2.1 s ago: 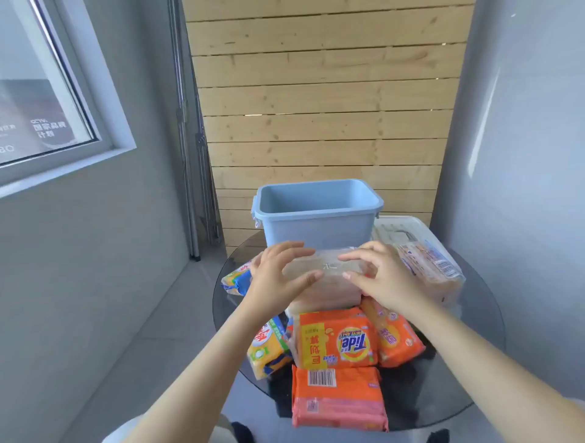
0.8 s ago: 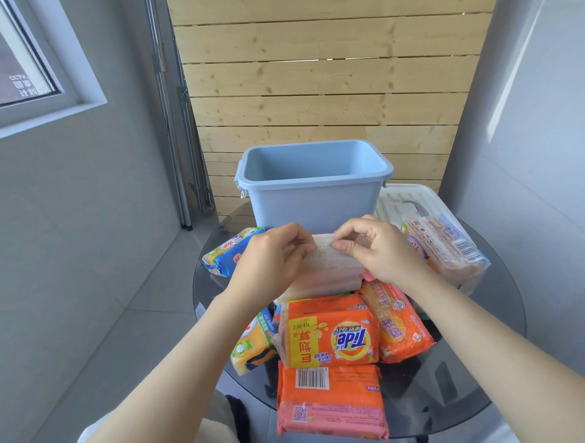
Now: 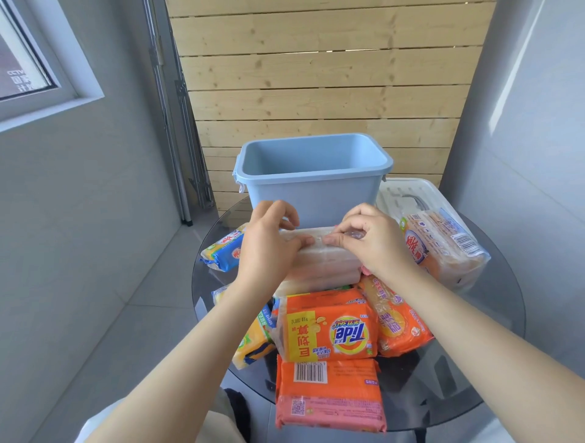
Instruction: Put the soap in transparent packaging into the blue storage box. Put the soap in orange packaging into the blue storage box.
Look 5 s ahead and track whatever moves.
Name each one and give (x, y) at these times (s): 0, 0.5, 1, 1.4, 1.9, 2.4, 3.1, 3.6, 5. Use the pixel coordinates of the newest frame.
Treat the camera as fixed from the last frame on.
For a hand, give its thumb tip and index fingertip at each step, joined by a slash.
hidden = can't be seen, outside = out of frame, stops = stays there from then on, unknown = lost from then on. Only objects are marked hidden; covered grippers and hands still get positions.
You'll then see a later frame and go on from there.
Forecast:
white soap pack in clear wrap: (318, 261) (318, 261) (316, 261) (316, 261) (314, 131) (298, 168) (292, 180) (295, 167) (295, 167)
left hand: (310, 238)/(298, 227) (300, 240)/(308, 243) (310, 239)/(311, 237) (311, 255)/(311, 232) (305, 123)/(310, 112) (292, 171)/(293, 160) (285, 184)/(282, 173) (288, 147)/(288, 154) (325, 325)/(334, 285)
right hand: (320, 237)/(330, 236) (331, 238)/(332, 240) (333, 262)/(328, 238) (330, 254)/(325, 237) (330, 112)/(327, 110) (305, 168)/(304, 160) (307, 175)/(298, 175) (313, 153)/(304, 153) (335, 320)/(322, 275)

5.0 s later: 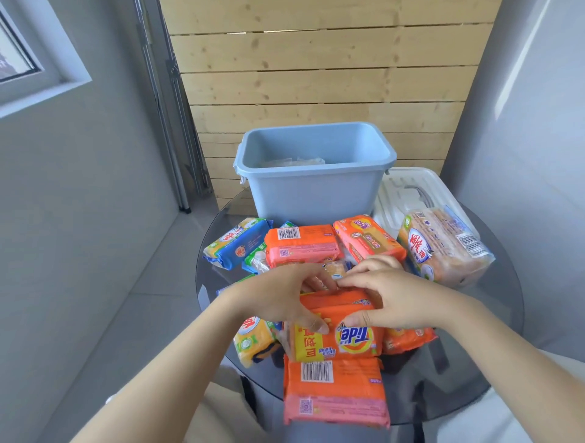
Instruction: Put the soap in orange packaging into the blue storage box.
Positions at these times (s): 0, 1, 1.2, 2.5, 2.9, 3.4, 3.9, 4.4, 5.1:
orange Tide soap pack: (335, 327) (320, 267) (322, 264) (362, 122) (343, 146) (343, 161) (344, 168) stops
left hand: (331, 329)/(339, 287) (318, 251)/(318, 240) (317, 293)/(318, 238) (343, 134)/(347, 106) (330, 156)/(338, 138) (334, 162)/(340, 148) (336, 169)/(337, 165) (334, 173)/(324, 168) (337, 156)/(323, 162)
right hand: (341, 323)/(327, 275) (332, 251)/(324, 229) (329, 284)/(319, 237) (358, 116)/(347, 95) (341, 145)/(331, 125) (344, 158)/(335, 141) (349, 166)/(345, 156) (343, 172)/(344, 163) (335, 167)/(340, 158)

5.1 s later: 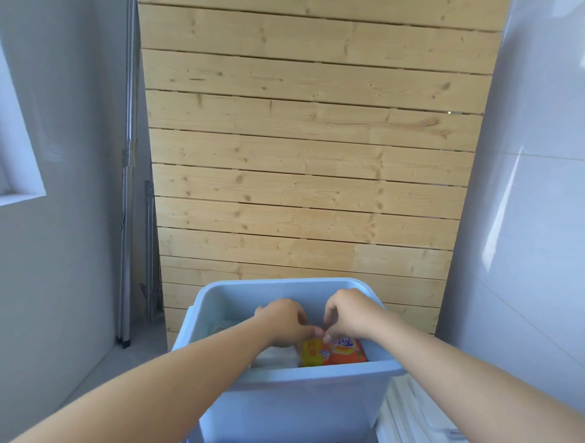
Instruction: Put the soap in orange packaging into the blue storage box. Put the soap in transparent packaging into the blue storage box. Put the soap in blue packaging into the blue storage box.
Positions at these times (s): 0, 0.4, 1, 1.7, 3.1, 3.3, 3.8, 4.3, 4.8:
clear-wrapped tan soap multipack: outside outside outside outside (337, 359) (322, 359) hidden hidden hidden
left hand: (324, 329)/(305, 329) (352, 333)/(348, 335) outside (485, 428)/(488, 411) (312, 334)/(307, 350) (314, 318)/(311, 346) (324, 318)/(320, 344) outside outside
right hand: (321, 344)/(327, 326) (376, 351)/(374, 334) outside outside/(492, 410) (332, 353)/(321, 352) (325, 346)/(321, 351) (333, 334)/(332, 346) outside outside

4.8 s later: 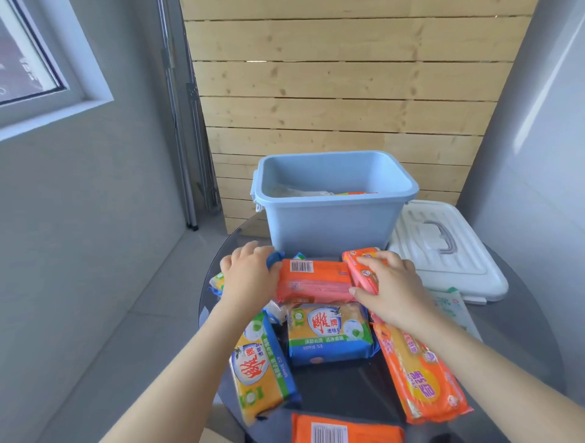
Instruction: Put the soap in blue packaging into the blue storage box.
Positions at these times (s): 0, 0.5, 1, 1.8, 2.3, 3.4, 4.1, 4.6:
blue and yellow soap bar: (239, 274) (252, 265) (274, 332) (256, 339) (244, 315) (311, 169) (303, 174) (301, 174)
blue and yellow soap bar: (260, 367) (260, 367) (260, 367) (245, 399) (234, 371) (308, 188) (301, 197) (302, 197)
left hand: (276, 257)/(274, 246) (260, 267)/(253, 243) (255, 364)/(290, 320) (241, 320)/(238, 329) (221, 306)/(210, 328) (299, 151)/(291, 168) (294, 171)/(288, 169) (290, 174)/(284, 175)
right hand: (349, 285)/(356, 251) (339, 287)/(347, 253) (295, 315)/(288, 307) (271, 352)/(279, 360) (263, 308)/(273, 303) (325, 152)/(328, 162) (311, 160)/(318, 174) (312, 162)/(319, 177)

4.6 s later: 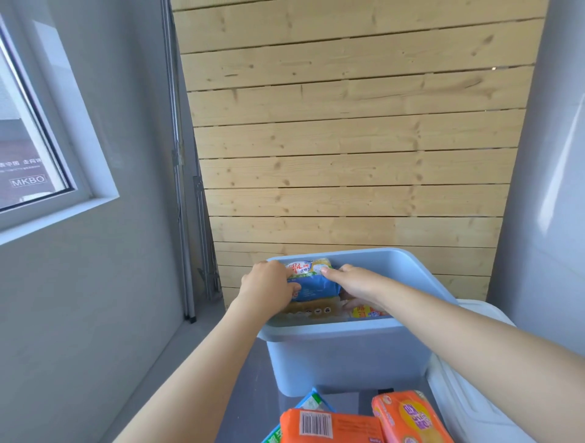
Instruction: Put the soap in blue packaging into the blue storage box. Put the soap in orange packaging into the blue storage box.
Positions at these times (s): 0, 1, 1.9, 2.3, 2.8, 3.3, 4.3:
orange and pink soap bar: (411, 419) (409, 432) outside outside outside outside (376, 256)
orange and pink soap bar: outside outside outside outside outside outside (379, 284)
left hand: (295, 283)/(288, 282) (378, 424)/(392, 417) outside outside outside outside (364, 252)/(354, 250)
right hand: (320, 267)/(330, 280) outside/(417, 414) outside unknown

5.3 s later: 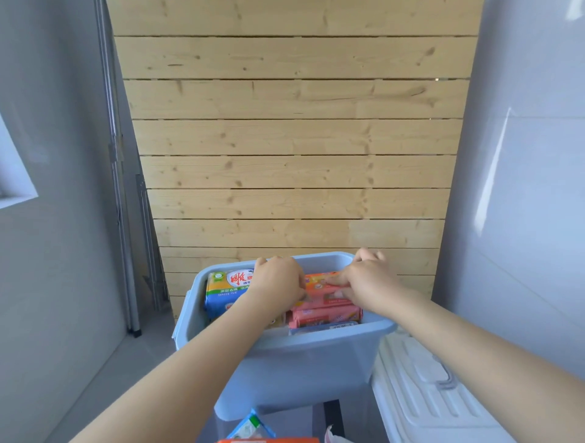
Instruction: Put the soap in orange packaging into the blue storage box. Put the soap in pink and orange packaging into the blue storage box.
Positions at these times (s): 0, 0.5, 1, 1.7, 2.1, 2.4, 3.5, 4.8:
orange and pink soap bar: (270, 440) (270, 440) (270, 440) outside outside (273, 435) outside (328, 322)
left hand: (309, 289)/(303, 286) (325, 327)/(330, 310) outside/(297, 433) outside/(297, 438) outside/(283, 420) outside/(264, 400) outside (302, 303)/(298, 317)
right hand: (326, 288)/(320, 273) (368, 325)/(353, 308) outside outside outside outside outside (344, 277)/(360, 295)

